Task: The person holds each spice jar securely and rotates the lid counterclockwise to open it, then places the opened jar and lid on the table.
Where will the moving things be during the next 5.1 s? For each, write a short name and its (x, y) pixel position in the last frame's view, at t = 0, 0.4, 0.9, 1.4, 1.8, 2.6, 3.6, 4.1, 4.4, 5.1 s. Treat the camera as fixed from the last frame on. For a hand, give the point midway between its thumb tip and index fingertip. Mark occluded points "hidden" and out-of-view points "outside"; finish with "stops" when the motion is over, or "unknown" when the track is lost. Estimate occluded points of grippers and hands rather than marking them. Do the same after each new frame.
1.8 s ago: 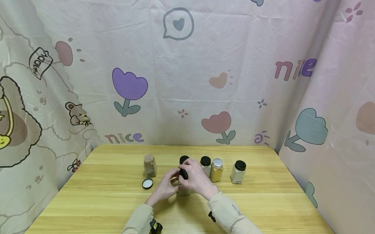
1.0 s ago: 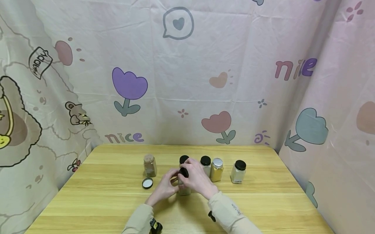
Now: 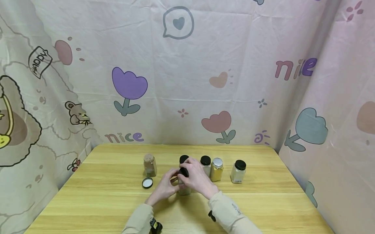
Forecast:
glass jar of grey spice: (184, 187) (184, 187) (184, 188) (184, 188) (184, 187) (184, 187) (184, 187) (183, 184) (180, 181) (172, 174)
black screw lid: (184, 172) (184, 172) (183, 173) (183, 174) (184, 172) (184, 172) (184, 172) (184, 171) (185, 170) (181, 179)
left hand: (181, 181) (180, 181) (179, 181) (179, 181) (179, 182) (180, 181) (180, 181) (181, 181) (178, 180) (167, 171)
right hand: (175, 173) (173, 173) (172, 173) (173, 175) (174, 173) (174, 173) (175, 174) (175, 174) (176, 173) (175, 182)

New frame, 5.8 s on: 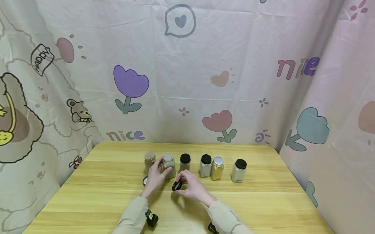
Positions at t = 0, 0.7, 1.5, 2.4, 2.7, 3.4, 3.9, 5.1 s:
black screw lid: (177, 186) (174, 184) (168, 183) stops
glass jar of dark brown spice: (185, 166) (185, 166) (185, 166) (185, 166) (185, 166) (185, 166) (185, 168) (191, 187)
black screw lid: (185, 158) (185, 158) (185, 158) (185, 158) (185, 158) (185, 158) (185, 158) (191, 175)
left hand: (163, 164) (157, 161) (152, 161) (156, 164) (167, 167) (177, 167) (180, 164) (188, 184)
right hand: (172, 190) (169, 189) (164, 186) (180, 182) (190, 179) (198, 176) (198, 176) (186, 177)

